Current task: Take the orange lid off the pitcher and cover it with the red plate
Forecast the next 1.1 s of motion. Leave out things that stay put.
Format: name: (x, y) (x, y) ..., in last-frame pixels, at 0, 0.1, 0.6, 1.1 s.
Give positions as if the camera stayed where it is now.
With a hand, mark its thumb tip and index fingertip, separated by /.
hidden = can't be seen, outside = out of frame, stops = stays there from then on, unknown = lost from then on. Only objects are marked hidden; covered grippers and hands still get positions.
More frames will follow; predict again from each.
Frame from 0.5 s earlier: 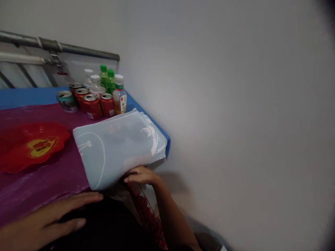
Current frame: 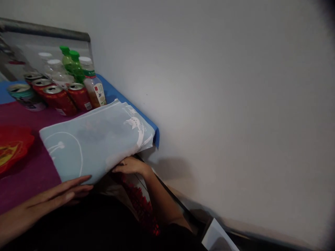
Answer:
right hand: (113, 173)/(108, 169) (113, 173)/(107, 168) (113, 171)/(108, 165) (114, 170)/(111, 163)

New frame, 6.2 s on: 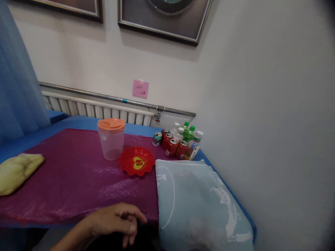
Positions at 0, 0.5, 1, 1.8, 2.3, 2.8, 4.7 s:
left hand: (136, 229)/(146, 224) (98, 174)/(99, 173) (93, 165)/(91, 166) (99, 136)/(100, 138) unknown

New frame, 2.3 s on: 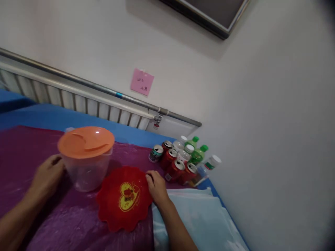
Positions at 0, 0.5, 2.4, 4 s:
orange pitcher lid: (86, 142) (86, 142) (81, 142) (95, 117)
right hand: (148, 175)/(144, 174) (150, 172)/(150, 161) (84, 136)/(85, 138) (101, 109)/(99, 115)

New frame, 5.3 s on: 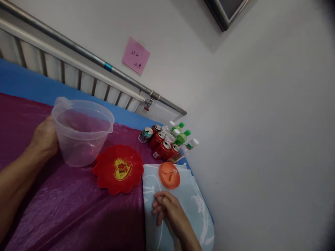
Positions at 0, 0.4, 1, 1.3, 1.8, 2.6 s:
red scalloped plate: (119, 169) (119, 169) (138, 138) (136, 116) (128, 102) (67, 73)
left hand: (70, 114)/(73, 125) (60, 109)/(64, 115) (55, 108)/(67, 110) (53, 107)/(68, 111) (56, 108)/(68, 116) (59, 109)/(70, 118)
right hand: (157, 195)/(155, 195) (136, 170)/(136, 165) (159, 142)/(156, 138) (161, 121)/(159, 119) (156, 109)/(153, 107) (134, 95)/(127, 75)

